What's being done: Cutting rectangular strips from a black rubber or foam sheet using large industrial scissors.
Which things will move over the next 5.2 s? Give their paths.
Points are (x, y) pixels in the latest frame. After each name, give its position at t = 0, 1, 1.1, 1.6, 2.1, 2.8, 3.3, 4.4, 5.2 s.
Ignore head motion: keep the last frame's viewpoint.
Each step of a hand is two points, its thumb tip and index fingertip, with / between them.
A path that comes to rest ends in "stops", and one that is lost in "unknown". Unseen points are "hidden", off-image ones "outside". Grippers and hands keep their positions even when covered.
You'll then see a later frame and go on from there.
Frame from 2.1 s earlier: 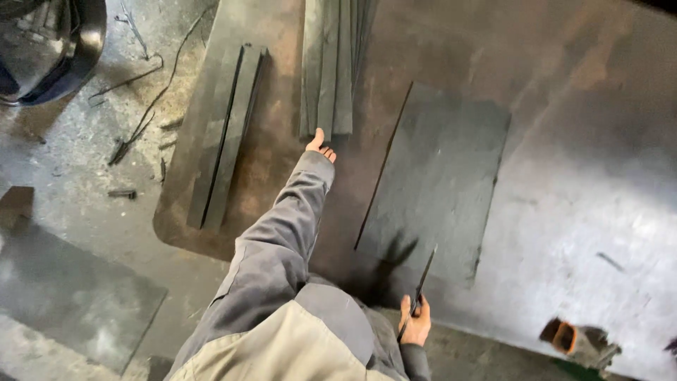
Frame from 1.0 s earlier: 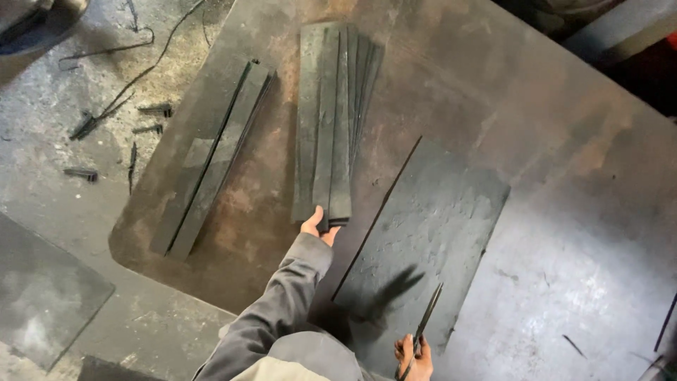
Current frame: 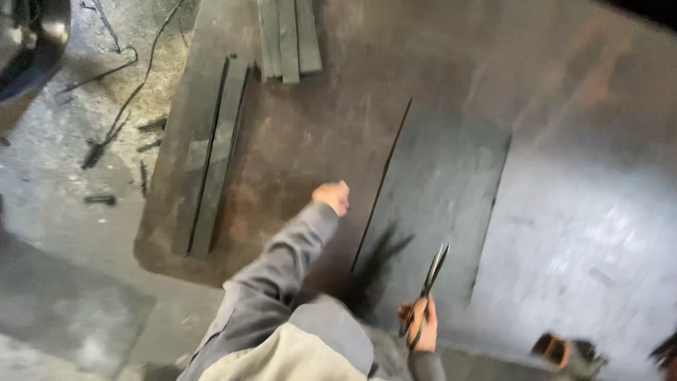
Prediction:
large industrial scissors: (426, 291) (399, 312) (398, 303) (398, 279) (401, 276) (401, 274) (394, 273) (396, 268) (399, 257)
black rubber sheet: (436, 206) (491, 263) (489, 260) (486, 254) (489, 248) (489, 244) (489, 244) (488, 240) (483, 231)
left hand: (343, 191)/(340, 190) (392, 237)/(387, 234) (391, 237)/(383, 233) (392, 239)/(375, 232) (393, 241)/(372, 233) (390, 242)/(381, 239) (389, 243)/(385, 243) (384, 248)/(382, 253) (386, 228)/(381, 235)
right hand: (422, 300)/(420, 293) (398, 330)/(396, 311) (396, 322)/(395, 303) (394, 296)/(394, 278) (397, 292)/(397, 273) (395, 289)/(398, 271) (387, 285)/(396, 270) (387, 283)/(399, 262) (389, 275)/(399, 253)

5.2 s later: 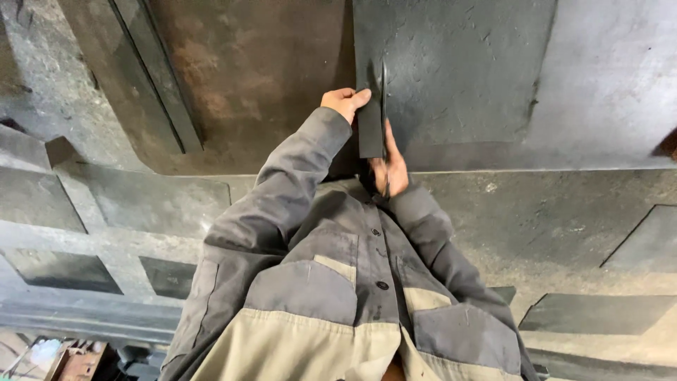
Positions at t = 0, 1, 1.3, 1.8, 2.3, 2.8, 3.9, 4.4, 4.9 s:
large industrial scissors: (384, 127) (379, 109) (382, 62) (379, 44) (386, 11) outside outside outside outside
black rubber sheet: (455, 69) (452, 39) (458, 27) (462, 5) (469, 1) outside outside outside outside
black rubber strip: (370, 125) (364, 111) (369, 109) (367, 82) (374, 69) (373, 47) (376, 13) outside outside
left hand: (367, 90)/(365, 101) (361, 70)/(365, 79) (367, 71)/(369, 80) (363, 59)/(367, 70) (366, 10)/(367, 26) (366, 8)/(368, 24) outside outside outside
right hand: (373, 154)/(385, 121) (368, 138)/(380, 104) (367, 108)/(380, 69) (360, 100)/(385, 60) (365, 73)/(386, 30) (367, 56)/(386, 14) (372, 10)/outside (369, 17)/outside outside

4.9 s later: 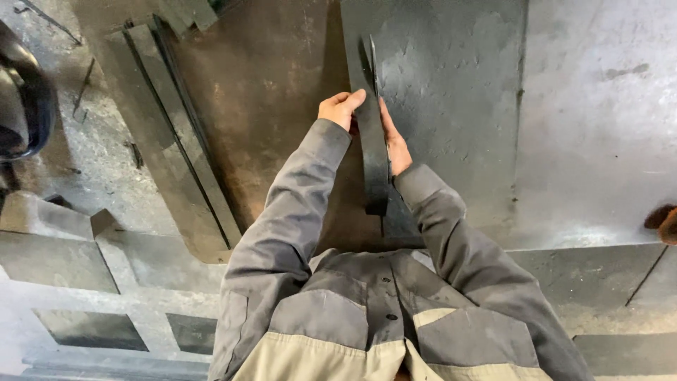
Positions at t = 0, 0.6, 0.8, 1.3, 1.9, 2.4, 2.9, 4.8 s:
large industrial scissors: (377, 90) (371, 90) (371, 105) (372, 59) (372, 58) (374, 126) (337, 217) (236, 58)
black rubber strip: (371, 132) (360, 126) (351, 122) (352, 111) (320, 141) (242, 280) (219, 301) (173, 231)
left hand: (360, 92)/(363, 100) (354, 83)/(357, 92) (345, 47)/(349, 60) (355, 56)/(355, 65) (344, 74)/(348, 78) (350, 199)/(357, 191) (343, 227)/(341, 214) (292, 233)/(286, 227)
right hand: (366, 136)/(379, 98) (362, 126)/(376, 94) (363, 133)/(378, 100) (359, 101)/(373, 63) (373, 96)/(378, 67) (356, 183)/(370, 132) (303, 196)/(322, 194) (223, 62)/(230, 57)

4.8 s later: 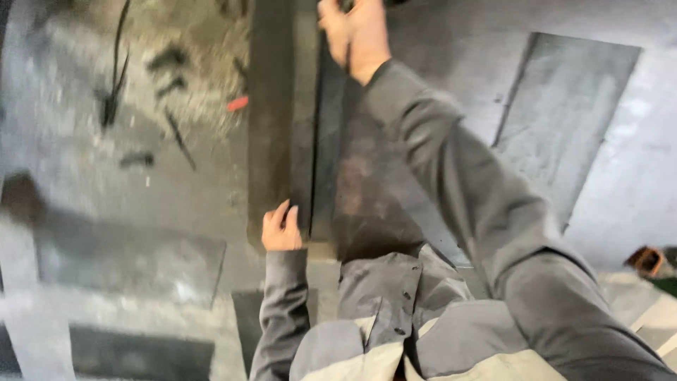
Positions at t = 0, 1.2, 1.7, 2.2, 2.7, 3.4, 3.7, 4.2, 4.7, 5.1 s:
large industrial scissors: (345, 5) (415, 229) (449, 235) (436, 239) (350, 301) (355, 278) stops
black rubber sheet: (555, 138) (555, 138) (555, 138) (555, 138) (410, 210) (436, 244) (438, 247) (436, 249) (439, 250) (444, 252)
black rubber strip: (304, 116) hidden hidden hidden (371, 249) stops
right hand: (332, 2)/(338, 1) (402, 244)/(406, 233) (438, 245)/(433, 237) (422, 253)/(415, 247) (342, 327)/(350, 300) (346, 303)/(350, 277) stops

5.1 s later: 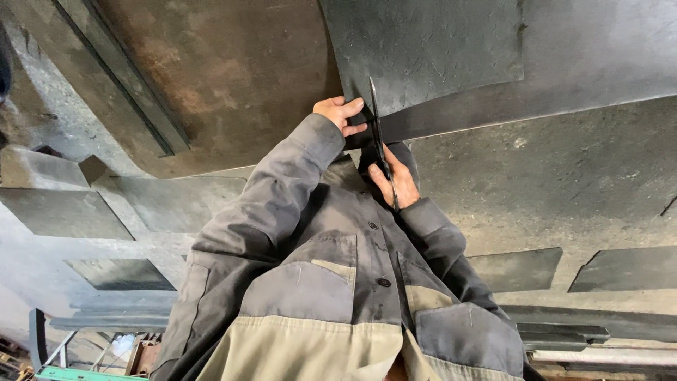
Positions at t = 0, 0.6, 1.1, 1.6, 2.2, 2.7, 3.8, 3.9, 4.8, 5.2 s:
large industrial scissors: (379, 141) (377, 138) (374, 140) (373, 141) (371, 110) (371, 111) (363, 92) (366, 88) (369, 38) (362, 10)
black rubber sheet: (425, 48) (407, 46) (388, 52) (356, 54) (356, 35) (346, 24) outside outside outside outside
black rubber strip: hidden hidden hidden hidden (361, 112) (357, 96) (351, 92) (360, 90) (359, 73) (365, 67)
left hand: (360, 102)/(362, 101) (361, 102)/(363, 102) (360, 102)/(363, 102) (358, 90)/(360, 92) (355, 89)/(359, 94) (353, 70)/(356, 79) (347, 54)/(349, 63) (349, 44)/(344, 50) (356, 38)/(359, 49) (343, 0)/(350, 13)
right hand: (371, 167)/(379, 140) (373, 161)/(379, 134) (369, 160)/(378, 134) (367, 165)/(378, 136) (362, 138)/(377, 102) (364, 140)/(375, 106) (359, 125)/(368, 87) (356, 122)/(369, 86) (355, 91)/(372, 51) (352, 80)/(366, 32)

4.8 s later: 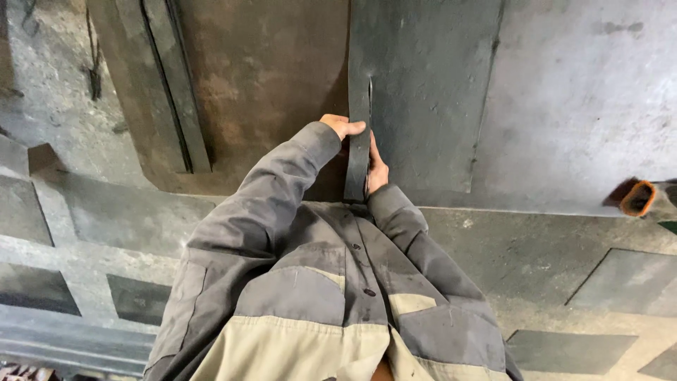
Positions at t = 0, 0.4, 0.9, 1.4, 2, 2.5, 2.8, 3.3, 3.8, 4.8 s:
large industrial scissors: (371, 122) (374, 104) (375, 86) (374, 85) (372, 42) (373, 64) (374, 10) (372, 14) (372, 10) outside
black rubber sheet: (425, 93) (428, 84) (431, 79) (432, 65) (434, 56) (432, 45) (434, 37) (432, 35) (429, 31) (433, 51)
black rubber strip: (359, 146) (364, 143) (364, 129) (363, 112) (363, 94) (360, 84) (365, 74) (361, 69) (361, 52) (364, 47)
left hand: (362, 120)/(361, 127) (358, 91)/(359, 100) (360, 91)/(360, 104) (361, 53)/(361, 62) (360, 55)/(360, 63) (359, 7)/(358, 21) (358, 11)/(357, 24) (358, 8)/(356, 21) outside outside
right hand: (352, 159)/(371, 131) (357, 153)/(373, 119) (356, 134)/(373, 101) (355, 134)/(375, 101) (354, 100)/(372, 63) (356, 103)/(374, 71) (357, 72)/(377, 31) (353, 67)/(372, 30) (356, 63)/(375, 25) (357, 37)/(371, 1)

